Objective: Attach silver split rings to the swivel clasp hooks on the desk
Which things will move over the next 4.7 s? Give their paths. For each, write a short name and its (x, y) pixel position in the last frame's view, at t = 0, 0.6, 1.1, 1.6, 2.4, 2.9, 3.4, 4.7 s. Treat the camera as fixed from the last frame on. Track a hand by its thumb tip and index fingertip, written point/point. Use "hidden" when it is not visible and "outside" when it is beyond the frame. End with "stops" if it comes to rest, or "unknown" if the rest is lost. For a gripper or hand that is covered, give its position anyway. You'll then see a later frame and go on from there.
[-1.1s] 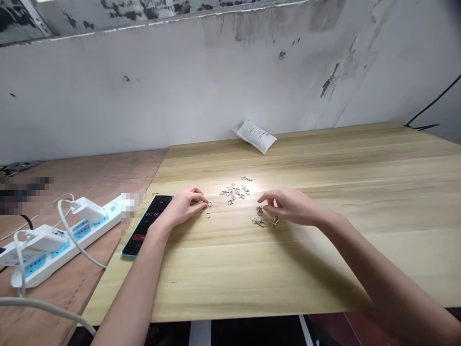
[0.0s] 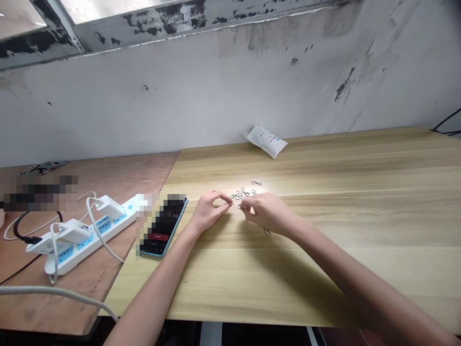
silver split ring: (232, 202) (234, 199) (237, 203) (237, 203) (236, 202) (238, 204) (236, 203) (250, 201)
silver swivel clasp hook: (240, 206) (239, 199) (240, 200) (240, 204) (237, 206) (236, 209) (236, 208) (248, 201)
right hand: (249, 210)/(246, 214) (241, 199)/(241, 201) (240, 200)/(240, 203) (238, 207)/(236, 203) (239, 205)/(237, 210) (239, 207)/(239, 217) (238, 207)/(237, 213) (250, 201)/(250, 209)

